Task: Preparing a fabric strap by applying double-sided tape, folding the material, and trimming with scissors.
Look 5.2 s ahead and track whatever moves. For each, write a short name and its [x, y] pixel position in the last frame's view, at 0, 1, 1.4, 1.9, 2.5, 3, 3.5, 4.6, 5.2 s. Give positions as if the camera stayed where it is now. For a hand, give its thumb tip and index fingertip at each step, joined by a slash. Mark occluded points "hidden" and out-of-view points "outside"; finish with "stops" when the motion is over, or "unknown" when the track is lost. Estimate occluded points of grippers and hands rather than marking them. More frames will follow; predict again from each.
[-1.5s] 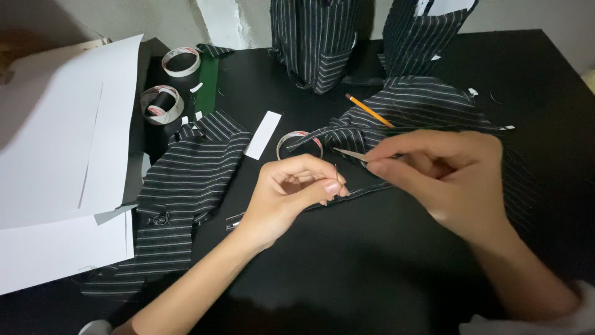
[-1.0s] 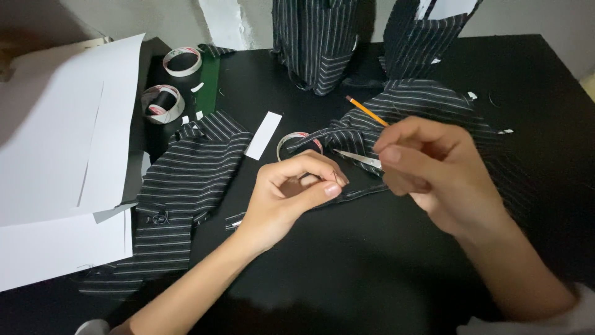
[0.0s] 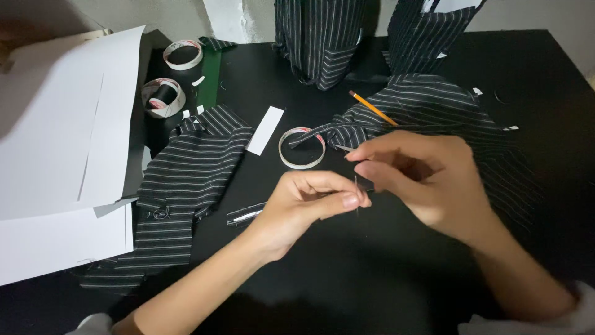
sewing needle: [357, 193] [358, 204] [363, 204] [368, 221] [368, 229] [368, 227] [370, 229] [364, 224] [344, 181]
black sewing thread: [351, 164] [353, 191] [361, 204] [371, 218] [372, 228] [372, 226] [371, 226] [367, 220] [371, 184]
left hand: [358, 200]/[365, 200] [358, 209]/[363, 212] [365, 213]/[366, 217] [362, 230]/[363, 227] [367, 235]/[368, 236] [364, 233]/[364, 229] [363, 234]/[365, 231] [358, 220]/[367, 226] [329, 180]/[333, 183]
right hand: [360, 171]/[353, 158] [359, 188]/[353, 185] [415, 139]/[407, 149] [389, 242]/[358, 233] [379, 253]/[350, 241] [381, 249]/[358, 236] [386, 248]/[367, 230] [368, 230]/[361, 208] [471, 142]/[453, 153]

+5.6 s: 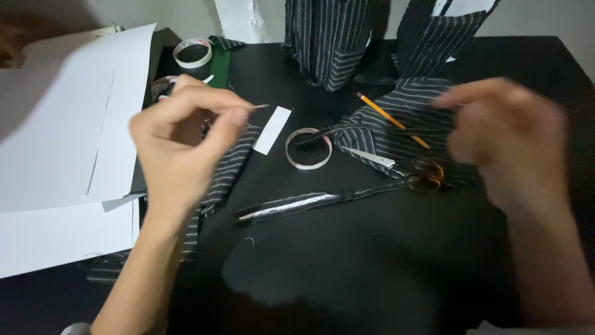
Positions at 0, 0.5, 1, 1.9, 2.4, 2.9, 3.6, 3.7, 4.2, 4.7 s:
black sewing thread: [349, 104] hidden hidden hidden hidden [349, 179] [367, 176] [366, 178] [374, 168] [386, 177]
left hand: [244, 106]/[245, 108] [150, 81]/[165, 88] [331, 313]/[334, 313] [383, 310]/[380, 314] [336, 286]/[357, 288] [354, 163]/[363, 187] [357, 169]/[369, 168] [357, 170]/[367, 170] [344, 166]/[355, 162] [358, 181]/[371, 183]
right hand: [472, 102]/[447, 106] [386, 136]/[387, 113] [423, 105]/[423, 99] [424, 88]/[405, 88] [378, 129]/[372, 131] [348, 189]/[342, 191] [373, 203]/[369, 175] [374, 198]/[372, 176] [401, 188]/[393, 167] [434, 167]/[443, 149]

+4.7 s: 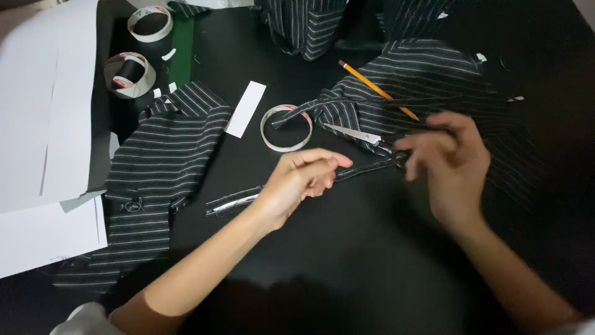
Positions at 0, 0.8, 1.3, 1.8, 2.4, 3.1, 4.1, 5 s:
black sewing thread: [367, 155] [355, 187] [357, 179] [358, 186] [359, 190] [365, 197] [388, 156] [371, 185]
left hand: [336, 162]/[351, 163] [357, 184]/[359, 177] [356, 182]/[356, 175] [364, 197]/[362, 206] [363, 203]/[360, 218] [364, 243]/[359, 251] [347, 186]/[346, 183] [375, 218]/[374, 194]
right hand: [420, 142]/[430, 120] [350, 190]/[358, 185] [357, 172]/[355, 166] [354, 179]/[353, 176] [361, 175]/[356, 176] [371, 164]/[368, 163] [398, 152]/[391, 155] [371, 171]/[370, 170]

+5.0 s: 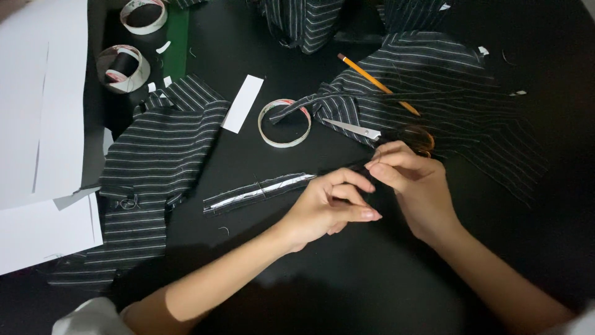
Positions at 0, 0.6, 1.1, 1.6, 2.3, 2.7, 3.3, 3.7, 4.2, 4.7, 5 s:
orange-handled scissors: [379, 136] [379, 136] [379, 136] [379, 136] [379, 136] [379, 137] [466, 95] [417, 178] [415, 189] [402, 191] [394, 192]
black sewing thread: [371, 182] [370, 175] [355, 184] [362, 181] [349, 185] [344, 172] [339, 166] [337, 165] [340, 169] stops
left hand: [375, 215]/[374, 191] [373, 246]/[377, 230] [347, 159]/[338, 128] [366, 180]/[370, 169] [350, 177]/[353, 175] [340, 165]/[345, 165] [328, 164]/[305, 162] [325, 166]/[299, 169] [327, 167]/[302, 173] [336, 172]/[309, 177] [336, 172]/[305, 178]
right hand: [371, 168]/[370, 167] [372, 166]/[376, 169] [355, 182]/[361, 183] [358, 187]/[364, 197] [343, 188]/[347, 184] [404, 151]/[400, 136] [480, 142]/[469, 94] [421, 227]/[406, 200] [419, 224]/[411, 216] [401, 226]/[392, 215] [395, 228]/[390, 217]

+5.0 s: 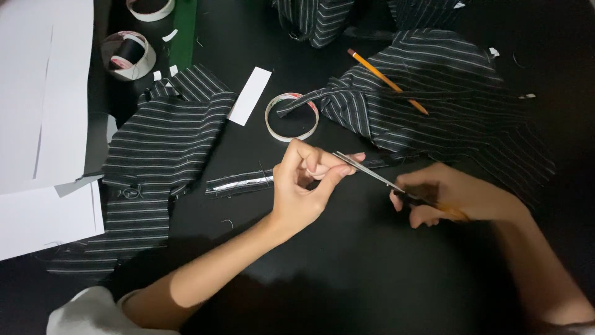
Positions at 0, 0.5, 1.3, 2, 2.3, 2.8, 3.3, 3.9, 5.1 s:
orange-handled scissors: [402, 191] [409, 174] [424, 117] stops
black sewing thread: [353, 167] [351, 166] [287, 137] [240, 116] [243, 112] [246, 109] [248, 106] [246, 107] [244, 112]
left hand: [347, 168]/[315, 172] [340, 164]/[308, 174] [346, 144]/[316, 160] [39, 12]/[30, 49] [84, 18]/[58, 49] [368, 171]/[338, 176] [188, 56]/[180, 76] [129, 62]/[131, 66] [58, 47]/[29, 66]
right hand: [402, 226]/[396, 216] [409, 209]/[404, 199] [363, 213]/[351, 207] [432, 128]/[397, 147] [405, 159]/[396, 155] [344, 233]/[338, 188] [404, 154]/[392, 158] [418, 147]/[416, 142] [444, 153]/[436, 148]

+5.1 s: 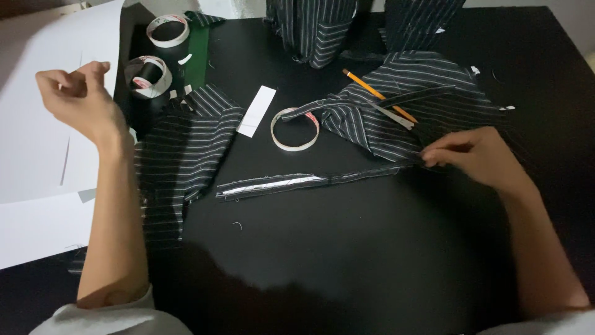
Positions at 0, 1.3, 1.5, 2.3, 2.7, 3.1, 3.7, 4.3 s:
sewing needle: hidden [370, 172] [370, 174] [366, 159] [372, 172] hidden hidden hidden
black sewing thread: [253, 124] [355, 166] [356, 173] [351, 162] [360, 175] [375, 163] [259, 109] [259, 110]
left hand: [94, 70]/[70, 86] [352, 163]/[342, 152] [354, 170]/[348, 155] [345, 162]/[326, 151] [359, 173]/[339, 167] [340, 154]/[327, 145] [114, 78]/[93, 94] [131, 76]/[117, 101]
right hand: [432, 159]/[425, 154] [393, 175]/[390, 175] [389, 176]/[387, 174] [366, 196]/[363, 185] [385, 173]/[386, 166] [411, 157]/[409, 158] [496, 101]/[488, 109] [497, 108]/[503, 122]

